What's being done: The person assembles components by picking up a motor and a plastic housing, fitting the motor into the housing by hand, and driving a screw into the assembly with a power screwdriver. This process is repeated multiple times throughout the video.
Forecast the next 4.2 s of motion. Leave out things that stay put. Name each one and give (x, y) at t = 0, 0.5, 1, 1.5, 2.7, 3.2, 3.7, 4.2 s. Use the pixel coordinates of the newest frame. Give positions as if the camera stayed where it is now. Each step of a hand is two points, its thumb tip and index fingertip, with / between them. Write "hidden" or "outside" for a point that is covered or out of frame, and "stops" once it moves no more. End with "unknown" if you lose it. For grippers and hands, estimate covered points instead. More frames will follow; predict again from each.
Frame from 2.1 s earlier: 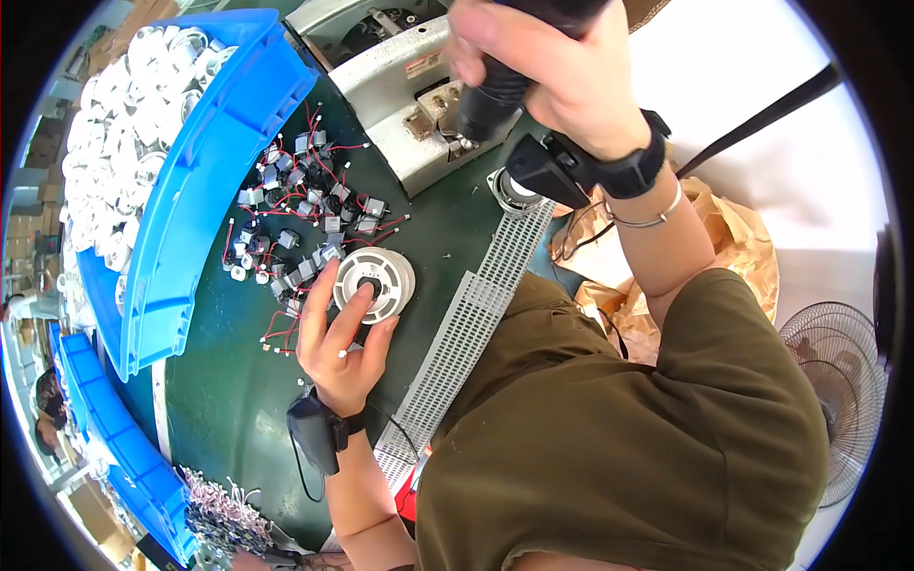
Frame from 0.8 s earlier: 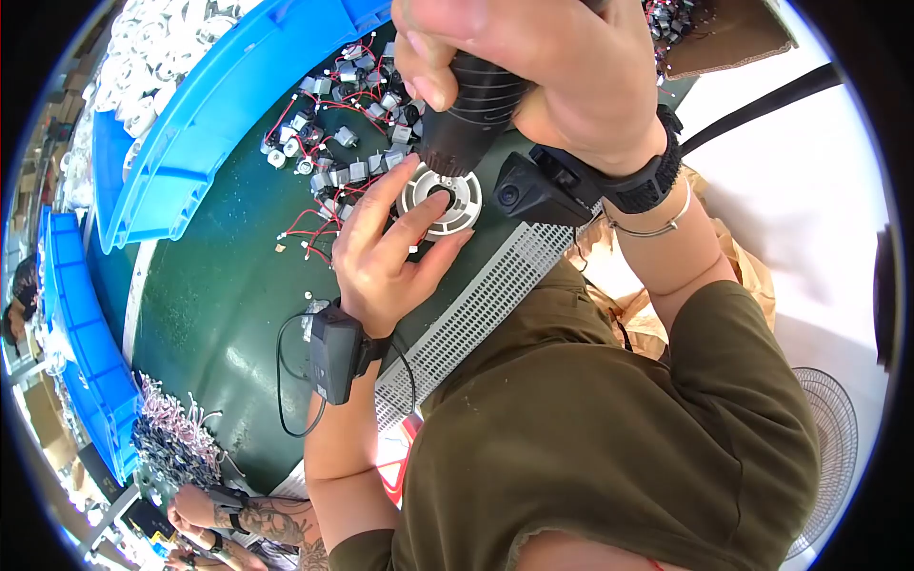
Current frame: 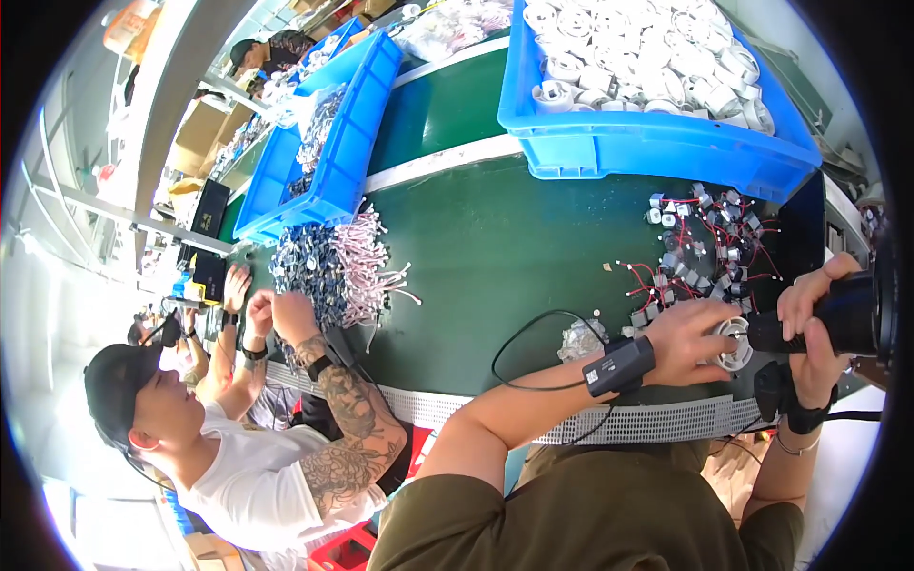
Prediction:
black power screwdriver: (843, 314) (838, 310) (822, 229) (813, 213) stops
white round housing with motor: (731, 344) (511, 212) (482, 213) stops
white round plastic housing: hidden hidden hidden hidden hidden (745, 321) (723, 340) (736, 350)
small motor with red wires: hidden hidden (623, 277) (640, 280) (756, 310) (799, 320) (768, 310) (756, 340)
left hand: (717, 376)/(727, 346) (543, 224)/(519, 200) (605, 258)/(607, 237) (628, 247)/(634, 240) (573, 40)/(551, 22) (746, 360)/(760, 281) (715, 371)/(728, 326) (732, 358)/(745, 309)
right hand: (809, 319)/(824, 259) (838, 308)/(846, 277) (820, 207)/(828, 172) (776, 285)/(788, 251) (756, 326)/(763, 299) (796, 325)/(799, 311) (770, 328)/(776, 299) (749, 359)/(760, 327)

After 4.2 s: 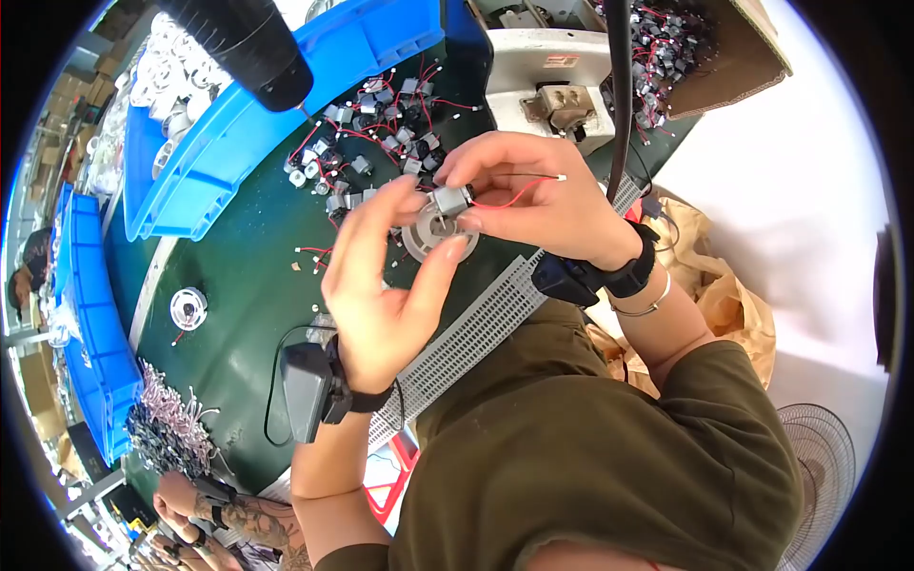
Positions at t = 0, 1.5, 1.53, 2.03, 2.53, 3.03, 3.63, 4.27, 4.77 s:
black power screwdriver: (240, 36) (240, 36) (188, 28) (654, 24) (629, 71) (648, 83) (477, 132) (503, 88) (513, 107)
white round plastic housing: (437, 233) (437, 234) (437, 228) (460, 221) (424, 237) (424, 237) (442, 230) (471, 220) (468, 205)
small motor with red wires: (453, 200) (440, 226) (438, 222) (429, 229) (421, 237) (421, 237) (442, 230) hidden hidden
left hand: (445, 241)/(403, 188) (452, 256)/(429, 217) (451, 257)/(428, 219) (469, 260)/(455, 227) (432, 264)/(426, 231) (437, 268)/(425, 231) (460, 260)/(442, 231) (491, 255)/(472, 226) (499, 243)/(473, 219)
right hand: (468, 223)/(449, 183) (175, 53)/outside (131, 55)/outside outside (611, 13)/outside (603, 55)/outside (395, 147)/(353, 8) (504, 98)/(481, 90) (515, 89)/(528, 89)

